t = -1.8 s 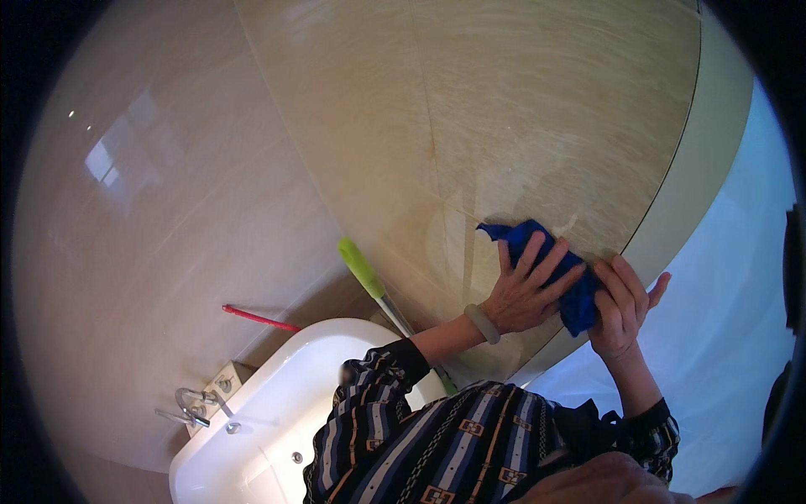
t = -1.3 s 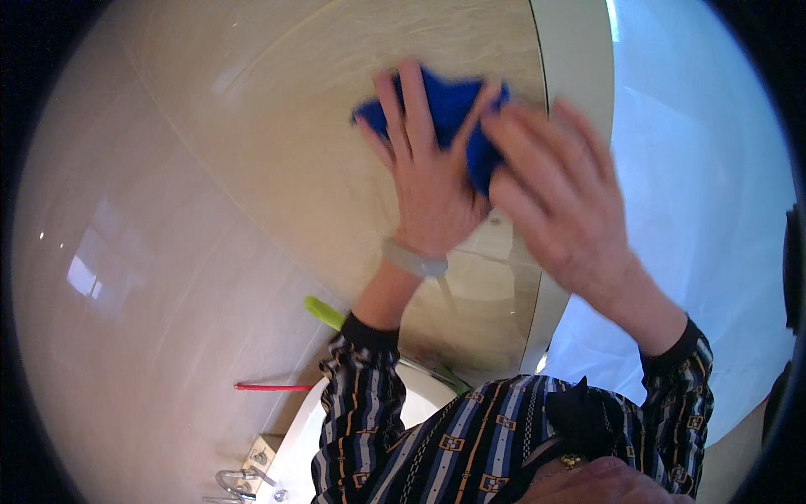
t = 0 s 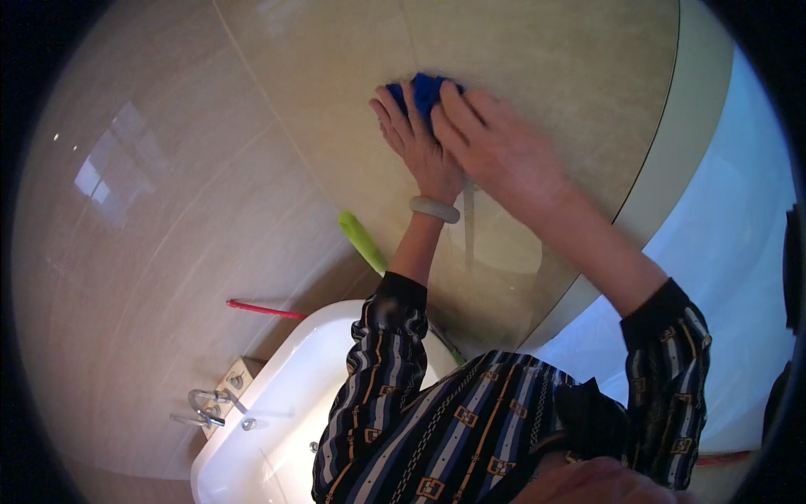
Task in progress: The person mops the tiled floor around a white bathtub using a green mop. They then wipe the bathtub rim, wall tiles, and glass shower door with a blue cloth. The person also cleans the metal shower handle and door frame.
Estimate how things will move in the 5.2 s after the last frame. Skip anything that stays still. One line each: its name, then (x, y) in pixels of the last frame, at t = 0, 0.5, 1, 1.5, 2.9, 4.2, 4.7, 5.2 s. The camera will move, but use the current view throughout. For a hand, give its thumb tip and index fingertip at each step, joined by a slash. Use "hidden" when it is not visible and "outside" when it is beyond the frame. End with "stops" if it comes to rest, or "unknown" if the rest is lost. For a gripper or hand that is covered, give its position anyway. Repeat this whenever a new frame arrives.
blue cleaning cloth: (423, 98) (490, 210) (512, 248) (559, 242) (569, 185) (585, 125) (570, 184) (549, 218)
left hand: (456, 128)/(415, 95) (510, 222)/(477, 185) (512, 257)/(498, 225) (559, 311)/(542, 260) (550, 235)/(551, 195) (564, 216)/(546, 174) (556, 239)/(539, 212) (513, 220)/(527, 207)
right hand: (467, 158)/(448, 129) (522, 255)/(510, 232) (529, 278)/(524, 259) (557, 270)/(578, 207) (563, 211)/(578, 177) (553, 171)/(555, 129) (541, 227)/(542, 178) (564, 237)/(552, 218)

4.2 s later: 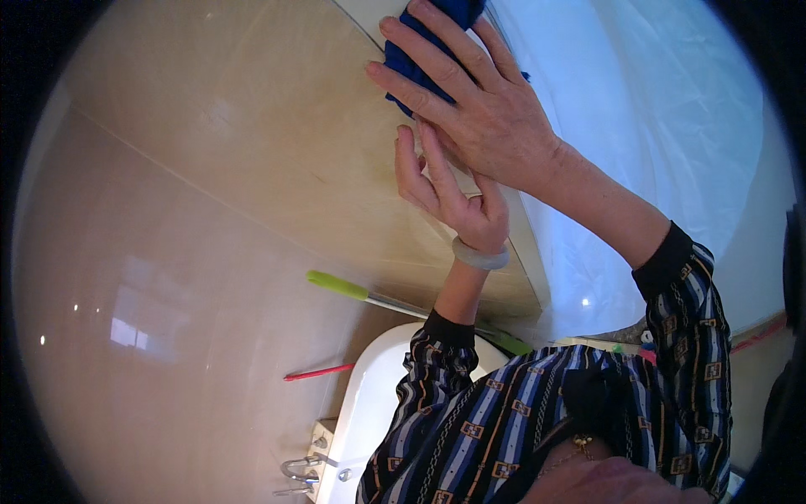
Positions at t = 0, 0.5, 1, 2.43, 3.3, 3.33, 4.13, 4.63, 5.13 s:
blue cleaning cloth: (426, 53) (467, 124) (479, 172) (676, 201) (692, 168) (694, 198) (716, 190) (698, 220) (770, 256)
left hand: (486, 162)/(429, 134) (504, 189)/(460, 175) (451, 194)/(450, 175) (639, 188)/(648, 179) (671, 157)/(693, 145) (674, 191)/(697, 186) (683, 188)/(704, 183) (674, 233)/(676, 217) (721, 244)/(742, 249)
right hand: (437, 125)/(388, 88) (470, 190)/(430, 141) (505, 183)/(475, 172) (688, 175)/(687, 176) (708, 203)/(711, 172) (708, 235)/(713, 210) (730, 244)/(729, 212) (683, 231)/(680, 201) (749, 238)/(770, 218)

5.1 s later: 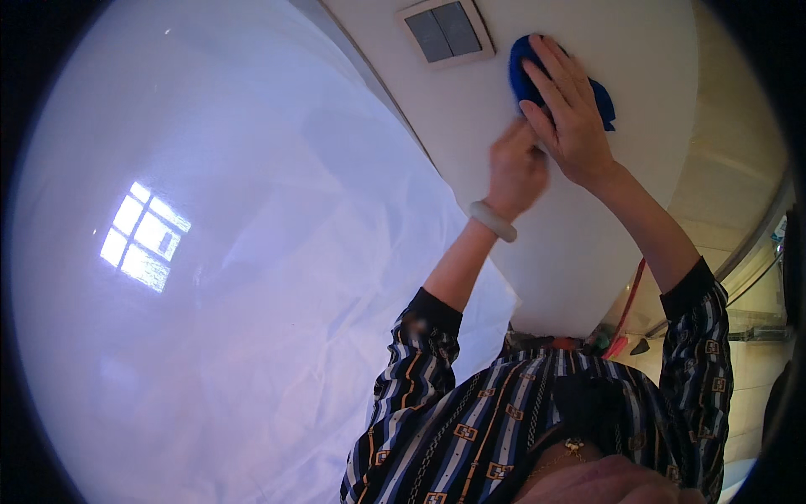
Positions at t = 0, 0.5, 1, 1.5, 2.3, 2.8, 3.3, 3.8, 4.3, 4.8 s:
blue cleaning cloth: (552, 81) (512, 61) (540, 60) (597, 72) (544, 121) (537, 134) (618, 112) (630, 111) (587, 192) (540, 248)
left hand: (523, 140)/(536, 115) (464, 47)/(435, 12) (483, 80)/(448, 44) (470, 82)/(435, 46) (513, 109)/(479, 72) (492, 111)/(455, 75) (474, 123)/(437, 87) (504, 118)/(464, 74) (517, 209)/(521, 182) (524, 216)/(524, 180)
right hand: (530, 99)/(521, 60) (510, 92)/(489, 59) (532, 83)/(528, 43) (586, 101)/(584, 63) (552, 134)/(534, 107) (544, 154)/(520, 131) (603, 141)/(608, 108) (638, 142)/(639, 103) (591, 208)/(580, 179) (538, 262)/(526, 241)

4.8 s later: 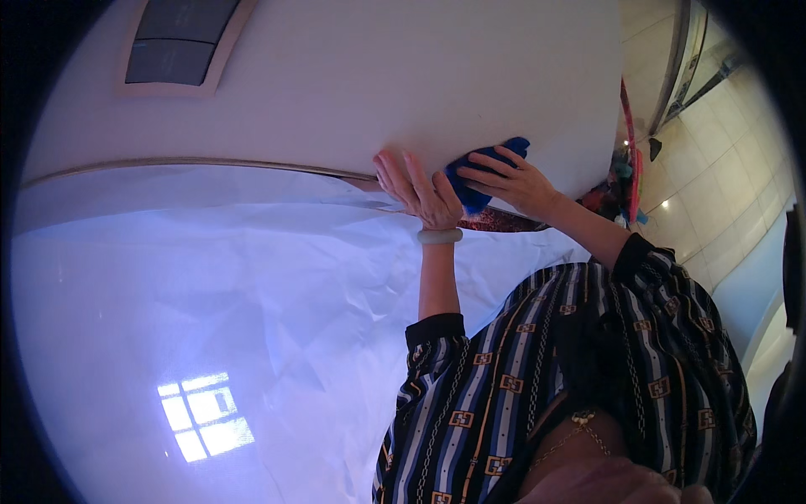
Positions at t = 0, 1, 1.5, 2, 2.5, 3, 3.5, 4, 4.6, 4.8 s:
blue cleaning cloth: (484, 171) (576, 28) (596, 79) (548, 126) (527, 136) (518, 135) (595, 84) (606, 83) (603, 108) (571, 139)
left hand: (437, 172)/(405, 149) (476, 145)/(454, 126) (473, 152)/(455, 132) (473, 156)/(460, 136) unknown
right hand: (493, 183)/(466, 177) (539, 63)/(561, 37) (589, 92)/(601, 73) (563, 137)/(566, 105) (536, 155)/(540, 114) (532, 152)/(521, 124) (546, 100)/(585, 85) (607, 72)/(606, 75) (610, 88)/(595, 85) (567, 118)/(567, 117)

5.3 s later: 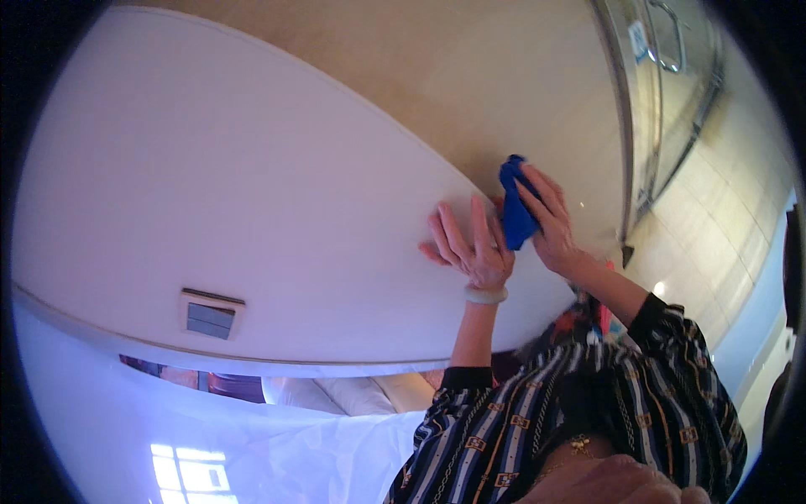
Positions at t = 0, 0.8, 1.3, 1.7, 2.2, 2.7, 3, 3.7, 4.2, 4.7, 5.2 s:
blue cleaning cloth: (518, 203) (431, 165) (523, 91) (472, 138) (508, 133) (519, 96) (486, 31) (486, 38) (582, 79) (625, 74) (637, 68)
left hand: (490, 224)/(470, 203) (447, 285)/(421, 275) (448, 281)/(422, 278) (443, 281)/(419, 278) (563, 184)/(531, 147) (529, 122)/(510, 97) (502, 76)/(459, 45) (528, 71)/(493, 35) (611, 104)/(597, 77) (641, 99)/(638, 77) (650, 97)/(655, 77)
right hand: (524, 214)/(514, 182) (449, 197)/(410, 181) (495, 120)/(513, 67) (480, 151)/(449, 136) (521, 173)/(489, 149) (551, 132)/(533, 107) (515, 75)/(499, 45) (528, 78)/(527, 49) (613, 104)/(614, 95) (638, 95)/(644, 68) (651, 80)/(644, 63)

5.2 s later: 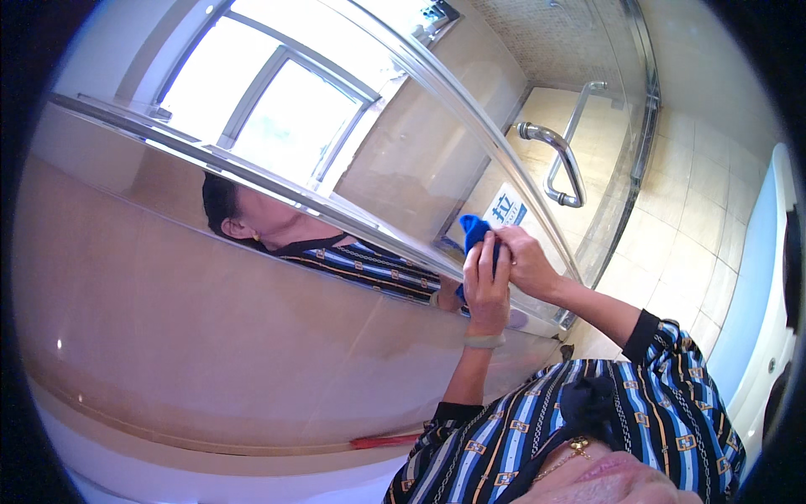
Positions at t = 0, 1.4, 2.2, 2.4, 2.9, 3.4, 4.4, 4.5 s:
blue cleaning cloth: (477, 239) (364, 256) (326, 177) (421, 212) (452, 192) (426, 235) (535, 238) (531, 233)
left hand: (499, 263)/(499, 241) (372, 295)/(343, 276) (360, 210)/(310, 196) (437, 240)/(404, 224) (463, 225)/(451, 197) (412, 257)/(408, 238) (532, 263)/(541, 249) (526, 258)/(535, 243)
right hand: (495, 246)/(487, 226) (376, 276)/(330, 271) (363, 216)/(319, 191) (436, 242)/(413, 226) (474, 205)/(457, 189) (443, 260)/(422, 249) (536, 256)/(534, 221) (529, 250)/(527, 212)

